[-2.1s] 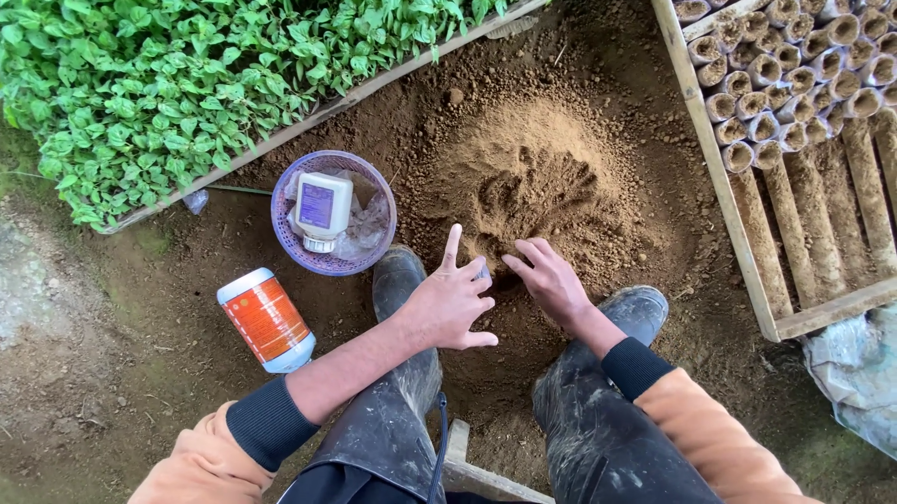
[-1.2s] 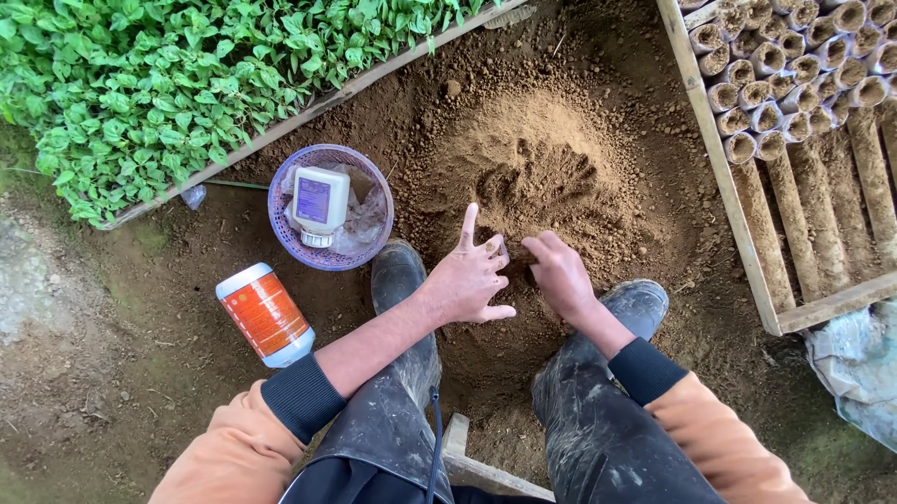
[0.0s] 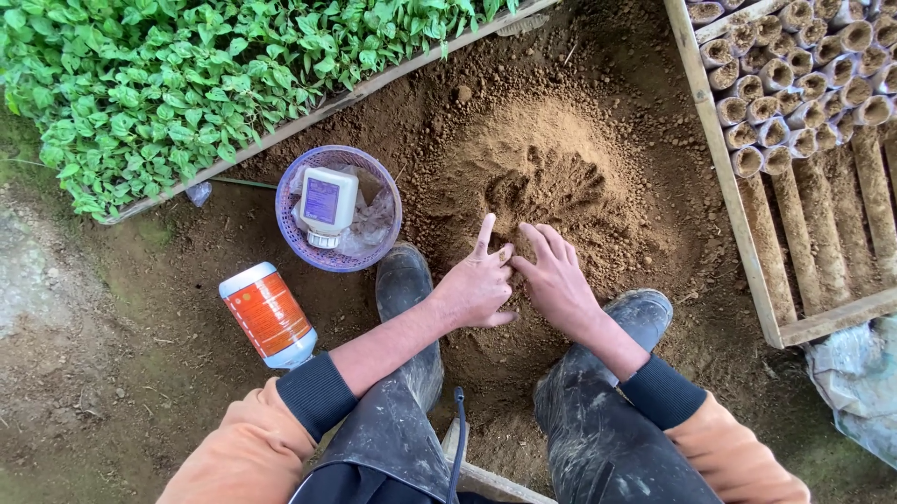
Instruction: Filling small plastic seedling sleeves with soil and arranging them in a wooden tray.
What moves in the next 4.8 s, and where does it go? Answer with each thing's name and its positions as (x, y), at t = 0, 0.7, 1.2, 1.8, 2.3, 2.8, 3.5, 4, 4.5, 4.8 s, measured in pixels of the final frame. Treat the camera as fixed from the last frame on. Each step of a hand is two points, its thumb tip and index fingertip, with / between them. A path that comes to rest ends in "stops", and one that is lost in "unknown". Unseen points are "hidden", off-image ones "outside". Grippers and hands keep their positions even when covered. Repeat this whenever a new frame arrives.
right hand: (536, 272)/(519, 260) (516, 271)/(506, 257) (517, 282)/(513, 235) (526, 272)/(521, 241) (543, 264)/(536, 247) (524, 278)/(523, 233) (531, 279)/(511, 262) (547, 264)/(529, 253) (533, 271)/(514, 250) (531, 266)/(517, 261)

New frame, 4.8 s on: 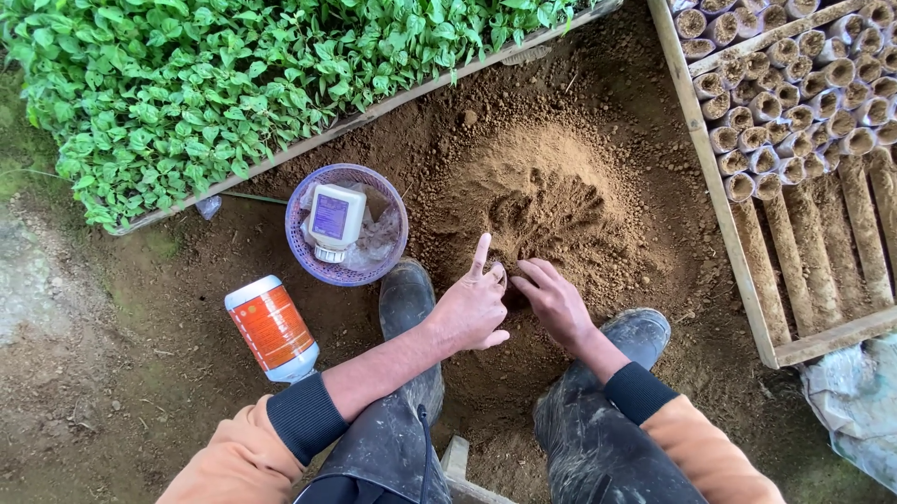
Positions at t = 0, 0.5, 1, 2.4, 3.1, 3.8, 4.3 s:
small plastic seedling sleeve: (498, 277) (499, 273) (500, 271) (508, 270) (503, 280) (476, 273) (504, 278)
left hand: (501, 330)/(483, 300) (502, 325)/(482, 302) (503, 323)/(481, 299) (495, 259)/(505, 271) (506, 249)/(521, 276) (477, 240)/(487, 257) (519, 244)/(531, 260)
right hand: (526, 282)/(513, 277) (532, 298)/(508, 277) (548, 287)/(537, 271) (527, 280)/(526, 272) (503, 304)/(503, 277) (529, 271)/(517, 268) (510, 286)/(503, 264)

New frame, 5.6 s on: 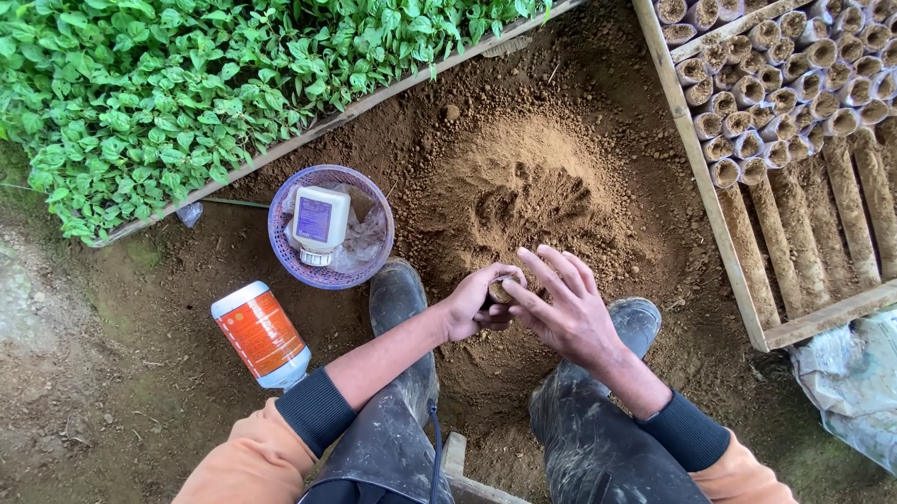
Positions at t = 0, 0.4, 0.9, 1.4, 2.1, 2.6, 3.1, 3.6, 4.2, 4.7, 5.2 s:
small plastic seedling sleeve: (500, 290) (505, 296) (507, 292) (508, 293) (485, 282) (485, 275) (503, 279) stops
left hand: (513, 263)/(518, 290) (517, 280)/(512, 309) (517, 273)/(509, 300) (522, 272)/(517, 295) (493, 256)/(501, 275) (489, 251)/(498, 271) (511, 248)/(521, 272) stops
right hand: (513, 307)/(504, 279) (519, 307)/(516, 299) (516, 304)/(517, 296) (511, 313)/(505, 286) (519, 278)/(523, 242) (523, 276)/(507, 267) (501, 314)/(498, 269) (504, 316)/(490, 274) (505, 316)/(497, 267) (510, 310)/(499, 267) (512, 315)/(505, 264)

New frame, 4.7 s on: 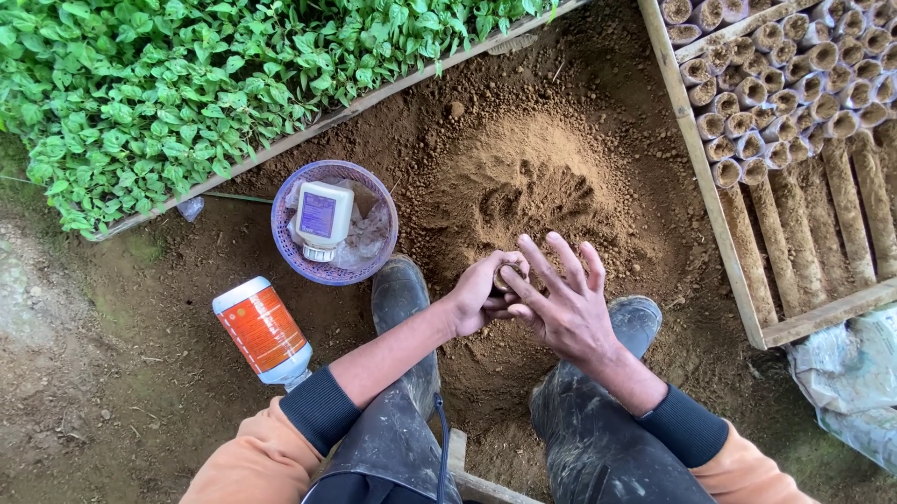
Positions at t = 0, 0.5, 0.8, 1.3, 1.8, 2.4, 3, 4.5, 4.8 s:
small plastic seedling sleeve: (505, 280) (505, 280) (507, 281) (504, 282) (504, 288) (537, 294) (759, 211) (718, 199) (718, 199)
left hand: (515, 257)/(526, 274) (514, 253)/(522, 276) (514, 257)/(523, 276) (510, 251)/(524, 272) (503, 243)/(528, 269) (513, 238)/(553, 261) (521, 270)/(528, 274) (489, 246)/(519, 269) (463, 241)/(500, 254)
right hand: (513, 310)/(502, 268) (515, 315)/(508, 264) (507, 311)/(499, 272) (508, 318)/(504, 268) (496, 316)/(503, 272) (521, 301)/(526, 278) (695, 205)/(704, 193) (564, 275)/(554, 255) (518, 289)/(525, 255)

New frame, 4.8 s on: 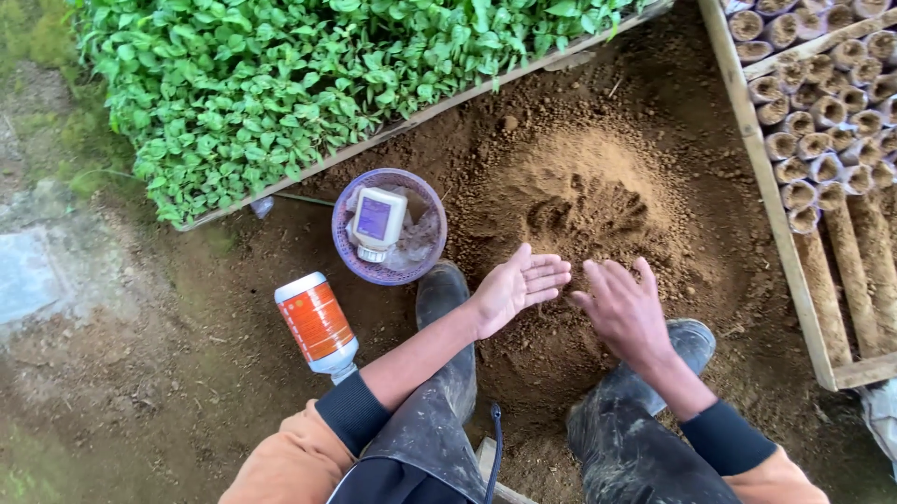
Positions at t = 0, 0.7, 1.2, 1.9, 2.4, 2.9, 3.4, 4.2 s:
small plastic seedling sleeve: hidden hidden hidden (372, 222) (562, 300) (609, 273) (587, 282) (583, 277)
left hand: (521, 240)/(557, 257) (344, 232)/(335, 225) (354, 198)/(347, 194) (363, 203)/(371, 211) (572, 272)/(582, 254) (596, 323)/(595, 313) (576, 274)/(575, 291) (573, 283)/(572, 276)
right hand: (573, 293)/(583, 259) (583, 307)/(582, 289) (583, 306)/(581, 294) (583, 292)/(579, 281) (571, 299)/(574, 299) (624, 272)/(612, 275) (590, 297)/(591, 281) (599, 281)/(597, 290)

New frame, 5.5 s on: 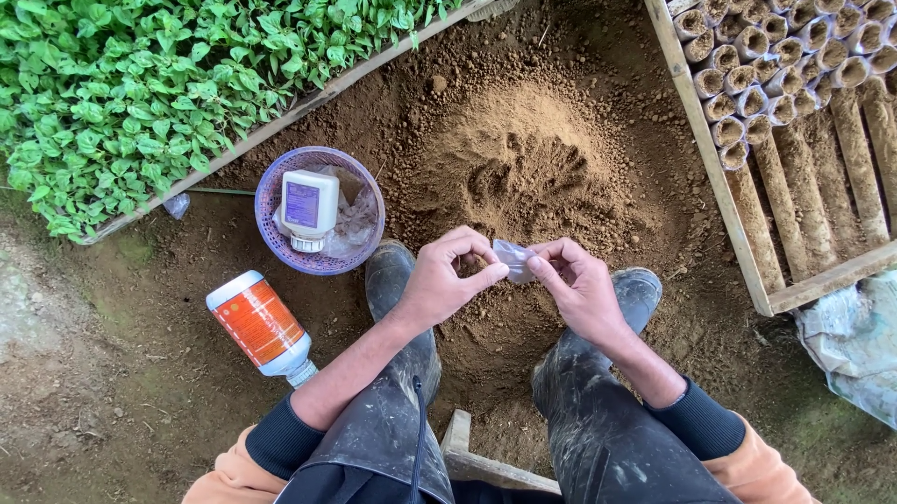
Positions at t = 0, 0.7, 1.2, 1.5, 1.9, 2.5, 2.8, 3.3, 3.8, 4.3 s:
small plastic seedling sleeve: (513, 260) (518, 255) (524, 266) (517, 256) (520, 255) (510, 259) (514, 267) (459, 271) (478, 253) (499, 248)
left hand: (502, 270)/(495, 267) (465, 223)/(522, 253) (483, 241)/(537, 259) (465, 234)/(524, 243) (438, 221)/(482, 229) (450, 230)/(493, 230) (461, 240)/(510, 233) (491, 333)/(476, 298) (499, 317)/(479, 285) (517, 297)/(506, 263)
right hand: (533, 261)/(538, 270) (536, 257)/(538, 244) (510, 292)/(512, 246) (535, 261)/(534, 264) (533, 254)/(532, 260) (526, 266)/(521, 254) (507, 283)/(509, 260) (571, 186)/(600, 149) (506, 265)/(500, 234) (497, 269)/(498, 241)

